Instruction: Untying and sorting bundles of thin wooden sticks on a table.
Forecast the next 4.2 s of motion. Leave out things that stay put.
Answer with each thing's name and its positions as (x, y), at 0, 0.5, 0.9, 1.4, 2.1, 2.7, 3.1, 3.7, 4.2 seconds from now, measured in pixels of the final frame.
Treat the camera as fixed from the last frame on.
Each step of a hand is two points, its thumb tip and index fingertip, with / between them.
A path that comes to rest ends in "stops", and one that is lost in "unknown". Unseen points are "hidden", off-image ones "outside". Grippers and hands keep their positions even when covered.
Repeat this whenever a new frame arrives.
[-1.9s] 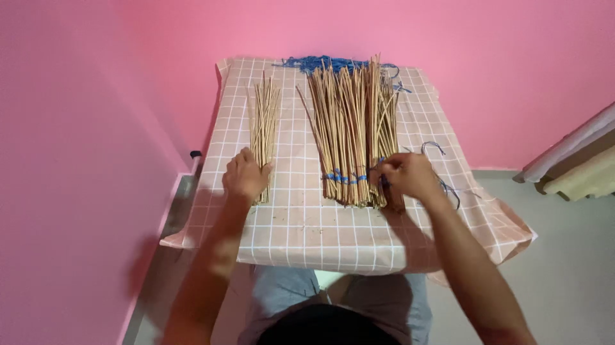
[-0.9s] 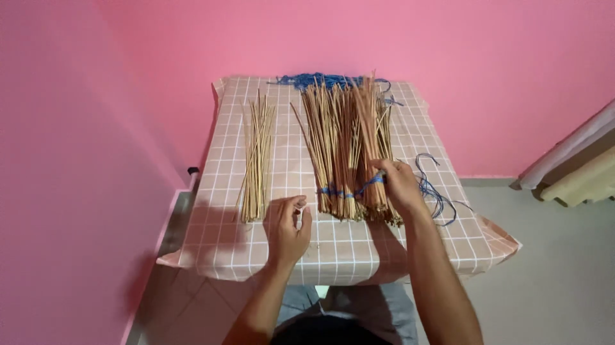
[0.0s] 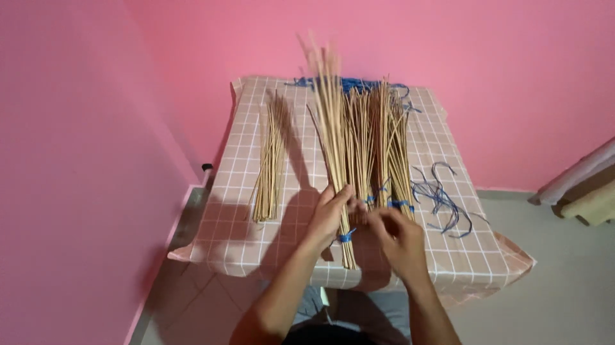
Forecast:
bundle of thin wooden sticks: (333, 156) (324, 159) (314, 157) (339, 178) (343, 172) (281, 144) (276, 146) (258, 152) (270, 159)
blue string: (346, 237) (340, 244) (343, 235) (354, 258) (349, 255) (381, 281) (483, 217) (439, 191) hidden
left hand: (349, 185)/(350, 189) (343, 190)/(345, 196) (331, 181)/(337, 189) (352, 189)/(355, 206) (350, 186)/(357, 202) (303, 163)/(310, 181) (283, 163)/(284, 169) (258, 174)/(251, 166) (273, 162)/(259, 165)
right hand: (368, 224)/(366, 219) (350, 249)/(351, 242) (358, 247)/(355, 244) (372, 266)/(369, 265) (371, 274)/(358, 277) (431, 297)/(421, 298) (503, 202)/(492, 205) (435, 185)/(440, 184) (384, 185)/(391, 183)

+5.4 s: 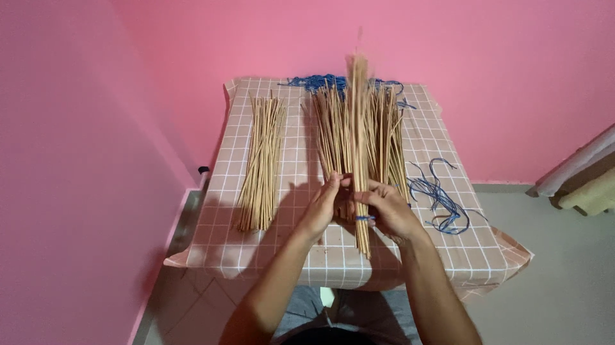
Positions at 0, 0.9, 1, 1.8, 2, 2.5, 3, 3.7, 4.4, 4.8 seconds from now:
bundle of thin wooden sticks: (360, 153) (306, 136) (310, 138) (327, 130) (329, 128) (322, 124) (311, 132) (302, 133) (272, 129) (264, 124)
blue string: (363, 218) (337, 236) (340, 233) (341, 220) (340, 214) (337, 211) (333, 201) (336, 212) (351, 225) (425, 227)
left hand: (334, 176)/(356, 186) (326, 183)/(330, 177) (325, 183)/(334, 173) (336, 174)/(328, 161) (339, 173)/(325, 155) (337, 171)/(326, 154) (324, 163)/(329, 157) (319, 166)/(316, 152) (296, 156)/(300, 158) (272, 153)/(277, 154)
right hand: (355, 194)/(345, 189) (343, 243)/(342, 231) (346, 238)/(345, 229) (350, 235)/(346, 225) (350, 225)/(346, 215) (343, 223)/(348, 213) (352, 225)/(349, 207) (331, 241)/(349, 204) (387, 245)/(380, 261) (450, 221)/(445, 237)

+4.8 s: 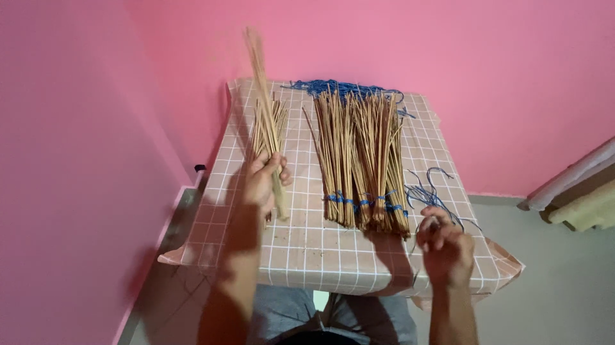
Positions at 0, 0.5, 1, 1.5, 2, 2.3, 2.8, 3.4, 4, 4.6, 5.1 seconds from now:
pile of loose wooden sticks: (263, 149) (259, 162) stops
bundle of thin wooden sticks: (268, 127) (241, 157) hidden hidden hidden hidden hidden hidden hidden hidden hidden
bundle of thin wooden sticks: hidden hidden hidden (389, 163) (392, 143) (347, 159) (332, 157) (332, 153) (300, 165) (257, 145) (250, 152)
blue string: (423, 235) (445, 176) hidden hidden hidden hidden hidden hidden hidden hidden hidden
blue string: hidden hidden hidden hidden (392, 205) (352, 227) (333, 229) (330, 230) (337, 221) (451, 230) (437, 186)
left hand: (275, 155)/(279, 157) (241, 176)/(234, 166) (253, 171)/(236, 174) (253, 168)/(227, 167) (272, 165)/(251, 154) (345, 177)/(360, 189) (336, 170)/(349, 176) (333, 169)/(347, 173) (303, 162)/(316, 166) (265, 154)/(271, 158) (248, 174)/(239, 162)
right hand: (448, 230)/(442, 246) (452, 147)/(444, 151) (406, 171)/(415, 168) (382, 181)/(391, 191) (390, 187)/(388, 197) (352, 210)/(347, 210) (354, 241)/(350, 231) (339, 234)/(341, 226) (344, 253)/(339, 248) (476, 203)/(473, 205) (435, 187)/(436, 184)

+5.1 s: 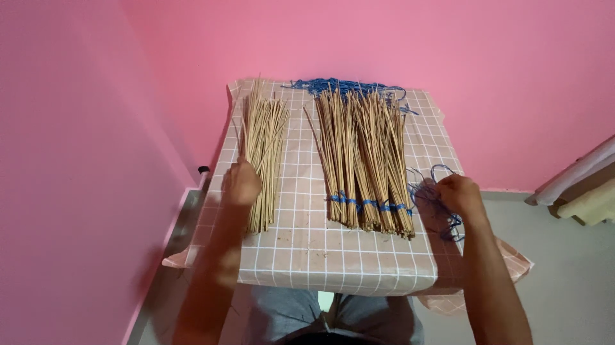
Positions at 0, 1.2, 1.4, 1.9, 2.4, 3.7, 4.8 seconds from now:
left hand: (250, 175)/(241, 164) (286, 179)/(261, 154) (288, 174)/(270, 153) (273, 168)/(266, 158) (272, 168)/(271, 157) (272, 167)/(263, 159) (352, 171)/(383, 177)
right hand: (440, 185)/(441, 182) (348, 202)/(354, 197) (344, 205)/(351, 202) (351, 204)/(357, 198) (354, 207)/(360, 203) (347, 193)/(359, 197) (391, 212)/(374, 216)

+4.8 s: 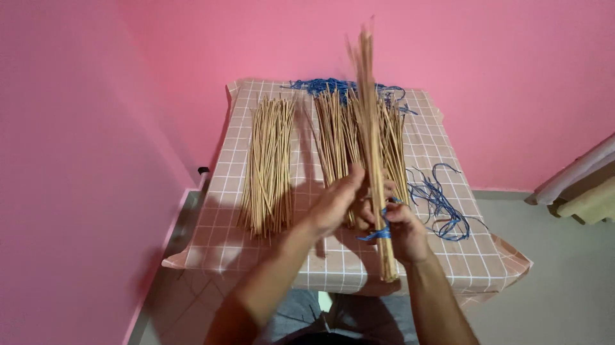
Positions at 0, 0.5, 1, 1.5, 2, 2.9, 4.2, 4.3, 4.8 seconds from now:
bundle of thin wooden sticks: (375, 156) (327, 131) (327, 130) (327, 131) (317, 142) (267, 146) (249, 168) hidden hidden
blue string: (380, 234) (347, 216) (341, 218) (340, 218) (349, 210) (351, 206) hidden hidden hidden
left hand: (349, 170)/(380, 176) (342, 167)/(351, 159) (343, 169)/(345, 158) (340, 172)/(330, 161) (328, 166)/(340, 158) (299, 162)/(305, 149) (249, 186)/(234, 176) (254, 177)/(239, 174) (242, 166)/(229, 171)
right hand: (389, 212)/(371, 216) (361, 224)/(359, 213) (353, 218)/(355, 211) (349, 223)/(352, 213) (356, 221)/(351, 218) (376, 232)/(379, 219) (401, 178)/(405, 175) (365, 183)/(373, 183) (340, 182)/(351, 184)

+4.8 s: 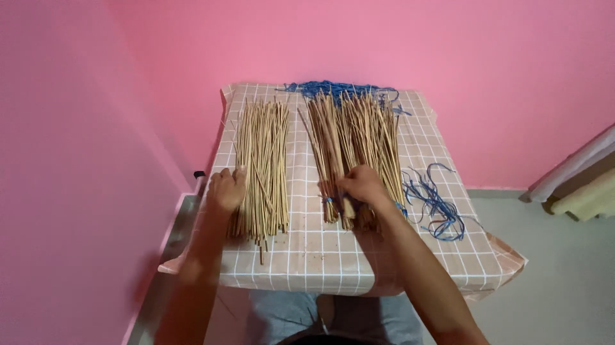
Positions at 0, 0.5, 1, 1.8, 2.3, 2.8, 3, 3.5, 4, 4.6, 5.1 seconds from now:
pile of loose wooden sticks: (260, 171) (264, 168) (264, 168) (264, 168) (264, 168) (264, 168) (264, 168) (264, 168) (264, 168) (281, 166) (270, 168)
bundle of thin wooden sticks: (336, 155) (356, 153) (326, 132) (331, 133) (274, 129) (229, 135) (171, 145) (202, 112) (239, 163) hidden hidden
bundle of thin wooden sticks: hidden hidden hidden hidden (324, 157) (324, 157) (324, 157) (324, 157) (324, 157) (327, 156) (336, 161)
blue string: hidden (373, 229) (346, 225) (344, 230) (347, 211) (355, 218) (387, 228) (459, 182) (433, 179) hidden hidden
left hand: (240, 167)/(226, 172) (338, 180)/(358, 180) (340, 177)/(353, 167) (338, 177)/(352, 165) (312, 171)/(320, 158) (293, 178)/(297, 161) (251, 173)/(255, 155) (217, 161)/(221, 155) (238, 183)/(231, 180) (250, 168)/(238, 172) (243, 159)/(228, 158)
right hand: (338, 183)/(349, 184) (367, 196)/(354, 197) (371, 219)/(370, 212) (353, 234)/(358, 227) (350, 238)/(344, 232) (392, 222)/(387, 224) (417, 225)/(412, 226) (462, 164)/(459, 168) (419, 177)/(426, 174) (322, 196)/(335, 189) (350, 181)/(344, 192)

